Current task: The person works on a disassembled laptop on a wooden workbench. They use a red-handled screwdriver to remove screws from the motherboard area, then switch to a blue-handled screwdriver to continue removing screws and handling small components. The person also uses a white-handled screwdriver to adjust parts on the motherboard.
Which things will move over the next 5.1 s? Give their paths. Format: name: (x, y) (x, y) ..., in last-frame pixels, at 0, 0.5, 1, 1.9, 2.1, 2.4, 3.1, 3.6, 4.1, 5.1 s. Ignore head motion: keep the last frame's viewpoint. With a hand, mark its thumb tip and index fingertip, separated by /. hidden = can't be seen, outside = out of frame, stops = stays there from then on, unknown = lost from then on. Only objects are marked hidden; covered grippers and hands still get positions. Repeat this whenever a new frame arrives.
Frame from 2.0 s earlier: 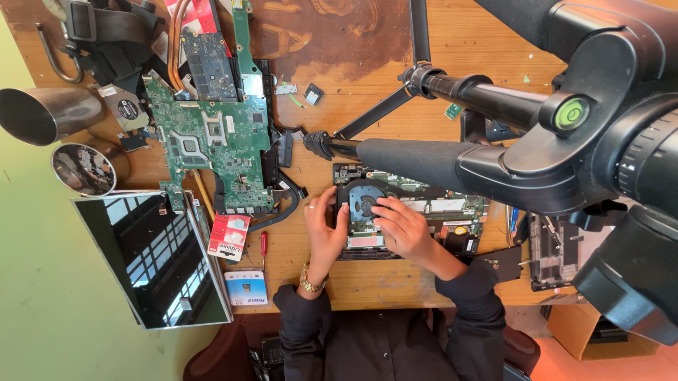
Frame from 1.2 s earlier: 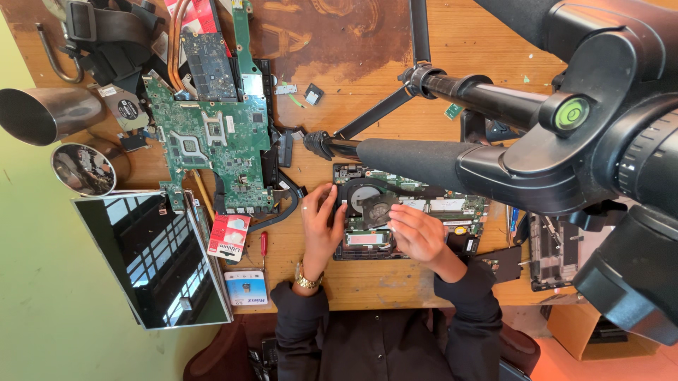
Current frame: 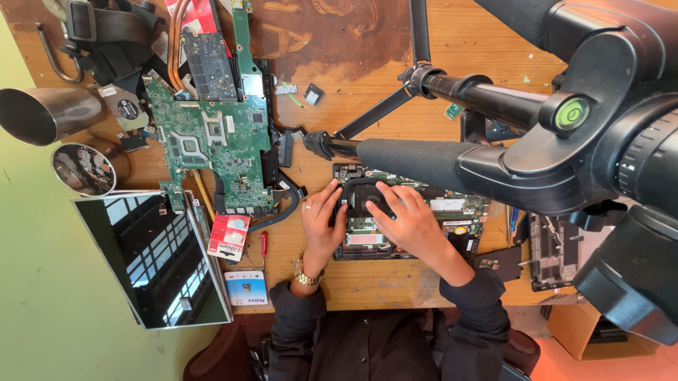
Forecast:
left hand: (344, 205)/(340, 188) (353, 210)/(348, 192) (351, 208)/(343, 187) (363, 212)/(364, 195) stops
right hand: (377, 219)/(370, 201) (383, 220)/(369, 205) (376, 225)/(372, 213) (379, 227)/(372, 221) stops

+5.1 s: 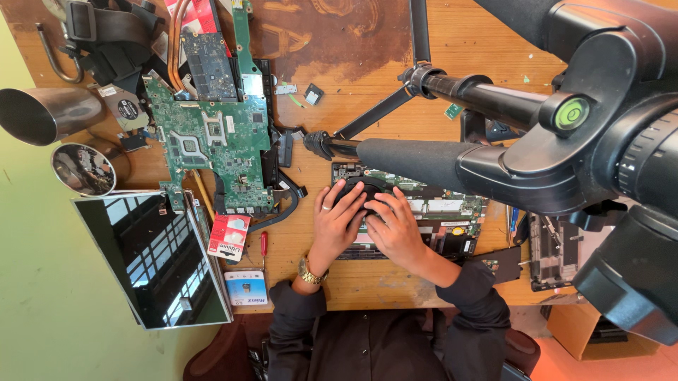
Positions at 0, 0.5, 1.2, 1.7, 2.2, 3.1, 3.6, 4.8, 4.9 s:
red-handled screwdriver: (264, 248) (264, 248) (264, 248) (264, 248) (264, 248) (264, 248) (264, 248) (395, 249) (404, 228)
blue-handled screwdriver: (514, 221) (514, 221) (514, 221) (514, 221) (514, 221) (508, 220) (498, 230) (493, 235) (493, 235)
metal tweezers: hidden hidden (507, 225) (507, 225) (507, 225) (499, 213) (489, 225) stops
left hand: (364, 210)/(364, 194) (362, 212)/(364, 194) (378, 234)/(367, 193) (378, 234)/(366, 195) (369, 229)/(367, 198) (367, 226)/(365, 199) (367, 224)/(366, 199) (384, 249)/(384, 240) (395, 228)/(396, 221)
right hand: (368, 225)/(370, 220) (405, 231)/(399, 221) (490, 259)/(495, 254) (497, 259)/(501, 255) (535, 277)/(548, 278) (504, 223)/(515, 212) (497, 236)/(504, 223) (420, 267)/(430, 249) (408, 244)/(417, 225)

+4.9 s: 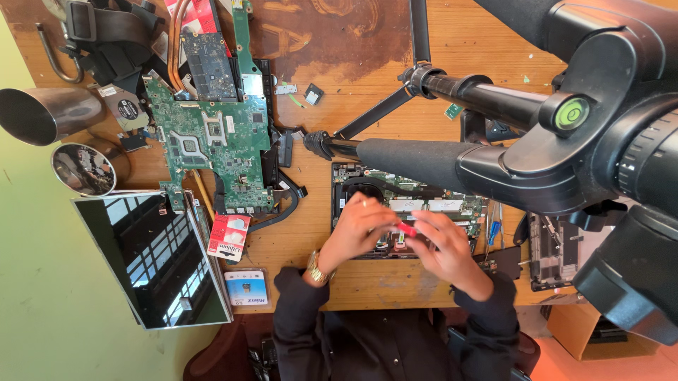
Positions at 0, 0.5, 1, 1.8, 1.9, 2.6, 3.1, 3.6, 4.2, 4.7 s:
red-handled screwdriver: (404, 228) (391, 212) (391, 212) (390, 212) (391, 214) (394, 224) (395, 223) (395, 220) (394, 213) (391, 212)
left hand: (394, 227)/(396, 220) (386, 210)/(389, 208) (388, 211)/(388, 208) (389, 213)/(388, 206) (388, 213)/(388, 205) (379, 210)/(392, 205) stops
right hand: (407, 243)/(416, 224) (393, 219)/(389, 213) (401, 222)/(390, 213) (402, 221)/(390, 213) (394, 223)/(393, 216) (387, 229)/(394, 217) (389, 226)/(393, 217) (389, 224)/(391, 214) (388, 227)/(392, 218) (402, 235)/(395, 219)

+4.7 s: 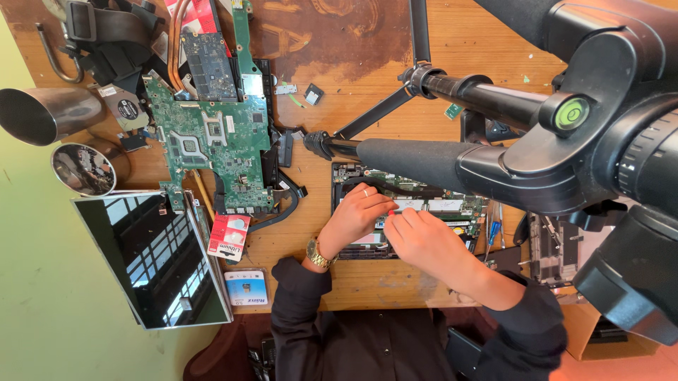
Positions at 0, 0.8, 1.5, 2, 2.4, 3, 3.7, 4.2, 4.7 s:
red-handled screwdriver: (392, 213) (381, 211) hidden hidden hidden hidden (394, 212) (480, 268) (523, 241)
left hand: (381, 211)/(394, 205) (369, 199)/(385, 186) (371, 200)/(384, 189) (370, 201)/(385, 189) (370, 202)/(385, 191) (374, 203)/(386, 194) (372, 205)/(383, 197) (335, 219)/(337, 218) (350, 234)/(355, 228)
right hand: (403, 236)/(395, 220) (398, 225)/(397, 223) (391, 220)/(402, 221) (398, 226)/(400, 223) (399, 230)/(396, 218) (402, 225)/(399, 216) (392, 219)/(403, 221) (470, 262)/(473, 258) (510, 250)/(512, 242)

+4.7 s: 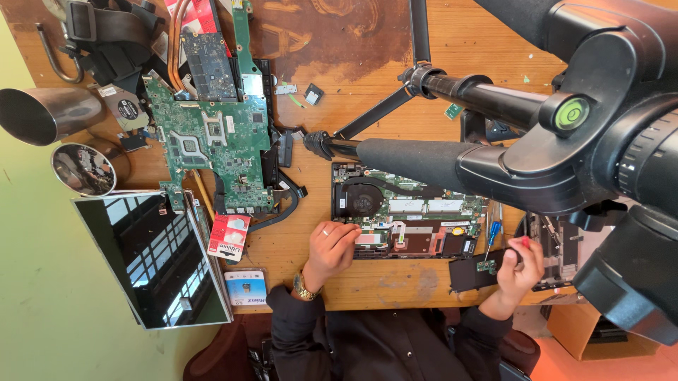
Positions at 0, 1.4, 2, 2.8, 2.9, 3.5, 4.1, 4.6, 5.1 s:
red-handled screwdriver: (524, 240) (502, 222) stops
blue-handled screwdriver: (493, 235) (493, 235) (493, 235) (491, 233) (491, 233) (491, 237) (495, 238) (554, 241) (540, 229)
small green circuit board: (486, 267) (460, 281) (396, 262) (346, 251) (343, 247) (342, 242) (337, 237) stops
left hand: (351, 234)/(356, 228) (380, 260)/(387, 255) (390, 268)/(391, 262) (352, 256)/(340, 259) (350, 251)/(337, 252) (352, 248)/(339, 249) (339, 244)/(334, 235) stops
right hand: (511, 249)/(513, 242) (460, 285)/(466, 291) (400, 266)/(404, 261) (486, 234)/(495, 235) (485, 238)/(500, 239) (488, 240)/(498, 241) (493, 235)/(504, 234) (549, 239)/(559, 236) (535, 224)/(540, 218)

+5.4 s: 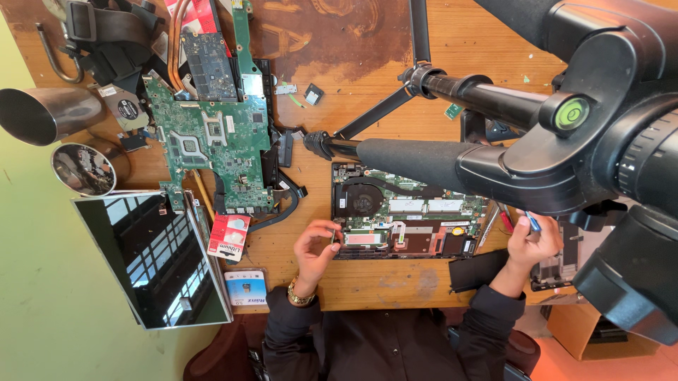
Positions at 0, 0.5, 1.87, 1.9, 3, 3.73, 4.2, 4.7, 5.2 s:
blue-handled screwdriver: (532, 221) (536, 231) (508, 243) (508, 242) (507, 244) (508, 246) stops
small green circuit board: (334, 237) (333, 238) (347, 225) (347, 224) (341, 224) stops
left hand: (339, 244)/(331, 237) (339, 245)/(331, 237) (348, 235)/(349, 226) (348, 235)/(349, 226) (340, 235)/(347, 218) stops
right hand: (524, 214)/(528, 209) (530, 224)/(534, 217) (504, 238)/(511, 229) (504, 238)/(511, 229) (502, 240)/(510, 231) (504, 241)/(510, 232) (503, 245)/(510, 237) stops

